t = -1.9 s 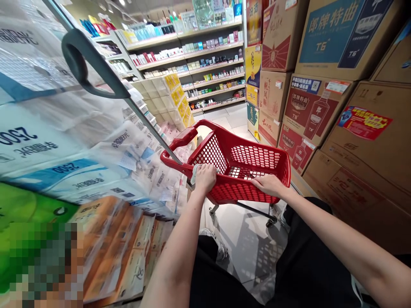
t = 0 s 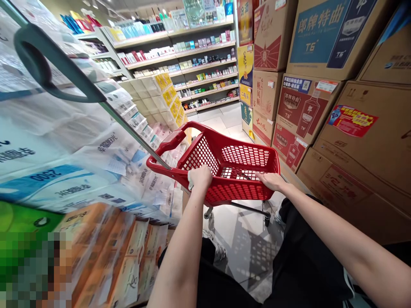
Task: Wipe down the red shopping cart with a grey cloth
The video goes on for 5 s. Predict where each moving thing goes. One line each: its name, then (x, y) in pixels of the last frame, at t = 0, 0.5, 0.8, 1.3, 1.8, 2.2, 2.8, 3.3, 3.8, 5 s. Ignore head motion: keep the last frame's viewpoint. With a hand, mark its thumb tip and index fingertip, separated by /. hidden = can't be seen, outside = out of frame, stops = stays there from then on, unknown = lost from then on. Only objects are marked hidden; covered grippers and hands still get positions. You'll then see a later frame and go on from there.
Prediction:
grey cloth: (191, 182) (231, 182) (243, 179) (214, 189) (227, 197) (200, 197) (252, 185) (219, 192) (219, 192) (211, 197)
left hand: (209, 170)/(207, 172) (251, 187)/(251, 175) (253, 188)/(257, 176) (218, 179)/(217, 179) (226, 183)/(223, 183) (230, 186)/(231, 184) (255, 188)/(254, 187) (249, 187)/(245, 185) (225, 181)/(221, 181) (220, 180)/(223, 176)
right hand: (258, 174)/(263, 183) (263, 169)/(259, 170) (263, 168)/(258, 170) (258, 172)/(256, 178) (259, 172)/(257, 178) (260, 172)/(255, 176) (266, 169)/(265, 163) (269, 174)/(271, 162) (267, 172)/(268, 159) (249, 166)/(256, 174)

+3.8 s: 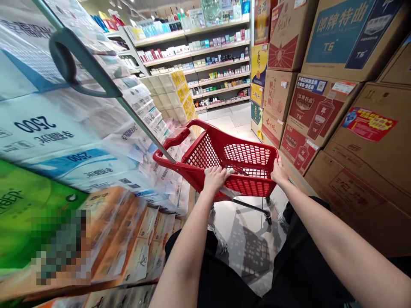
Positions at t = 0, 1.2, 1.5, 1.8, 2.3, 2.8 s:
red shopping cart: (225, 162) (227, 162) (228, 163) (229, 162) (232, 164) (236, 162)
grey cloth: (226, 185) (218, 189) (209, 183) (207, 182) (202, 185) (205, 183)
left hand: (233, 175)/(228, 175) (228, 174)/(231, 171) (210, 172)/(211, 169) (227, 174)/(229, 172) (207, 172)/(205, 170) (214, 168)/(212, 168)
right hand: (274, 170)/(275, 158) (257, 162)/(262, 172) (258, 162)/(264, 172) (259, 162)/(265, 172) (262, 162)/(268, 172) (240, 168)/(250, 174)

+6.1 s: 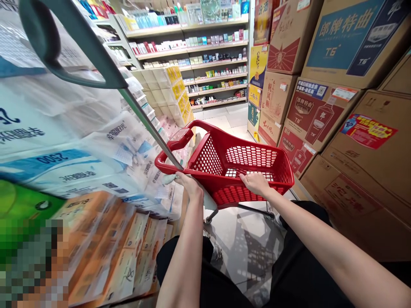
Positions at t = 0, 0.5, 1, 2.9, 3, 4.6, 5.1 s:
grey cloth: (200, 192) (193, 195) (189, 184) (203, 196) (204, 197) hidden hidden
left hand: (179, 175)/(173, 173) (176, 175)/(179, 168) (196, 177)/(190, 170) (197, 185)/(200, 182) (198, 187)/(201, 184) unknown
right hand: (241, 176)/(247, 184) (238, 176)/(245, 184) (238, 177)/(245, 185) (234, 174)/(241, 181) (230, 174)/(238, 181) (225, 177)/(232, 183) (225, 178)/(233, 185)

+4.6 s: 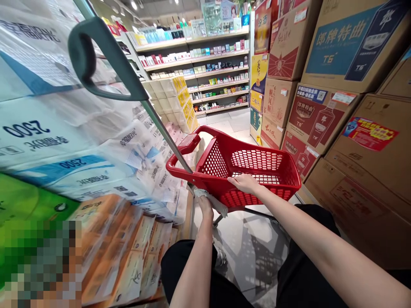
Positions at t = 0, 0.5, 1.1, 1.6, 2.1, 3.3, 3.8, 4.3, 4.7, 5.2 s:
red shopping cart: (239, 172) (239, 173) (241, 174) (241, 174) (241, 171) (241, 172) (243, 172) (247, 170) (250, 168) (249, 166)
grey cloth: hidden hidden (184, 176) (192, 180) (197, 176) (199, 176) (195, 178) (213, 180) (222, 189) (212, 190)
right hand: (229, 179)/(236, 186) (229, 180)/(237, 187) (230, 180)/(237, 188) (229, 182)/(237, 189) (229, 180)/(237, 186) (228, 177)/(238, 182) (235, 175)/(243, 180) (235, 167)/(242, 177) stops

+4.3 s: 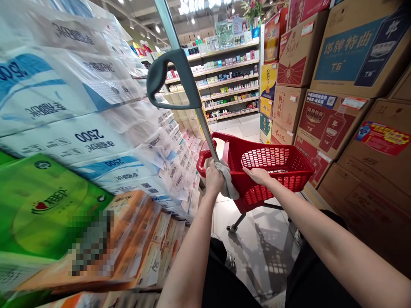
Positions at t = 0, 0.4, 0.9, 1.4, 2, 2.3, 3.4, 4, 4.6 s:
red shopping cart: (256, 171) (258, 169) (258, 168) (256, 170) (249, 172) (246, 170) (234, 179) (233, 176) (233, 173)
grey cloth: (225, 179) (233, 188) (223, 187) (223, 193) (222, 195) (225, 194) (204, 198) (219, 208) (199, 199)
left hand: (218, 168)/(218, 161) (225, 177)/(223, 164) (218, 166)/(221, 163) (221, 179)/(221, 174) (216, 178)/(212, 176) (220, 183)/(213, 180) (208, 190)/(209, 190) (221, 194)/(216, 187) (199, 193)/(206, 185)
right hand: (244, 168)/(251, 178) (243, 166)/(246, 176) (245, 166)/(248, 177) (245, 169)/(248, 180) (240, 170)/(244, 181) (240, 170)/(244, 179) (222, 178)/(225, 186) (229, 175)/(231, 184) (229, 175)/(232, 184)

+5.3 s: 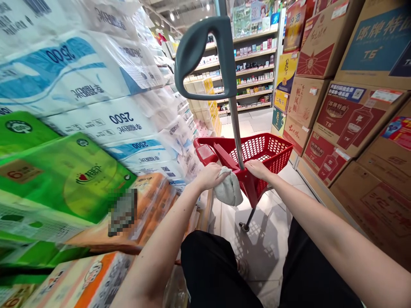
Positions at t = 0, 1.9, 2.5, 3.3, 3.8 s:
red shopping cart: (247, 161) (234, 160) (229, 159) stops
grey cloth: (228, 188) (231, 193) (235, 189) (231, 185) (227, 177)
left hand: (229, 173)/(225, 177) (246, 183)/(237, 178) (241, 184)/(240, 171) (227, 166)/(232, 160) (224, 163)/(224, 159)
right hand: (247, 163)/(249, 172) (255, 153)/(248, 163) (248, 155)/(250, 163) (254, 155)/(256, 161) (256, 153)/(258, 160)

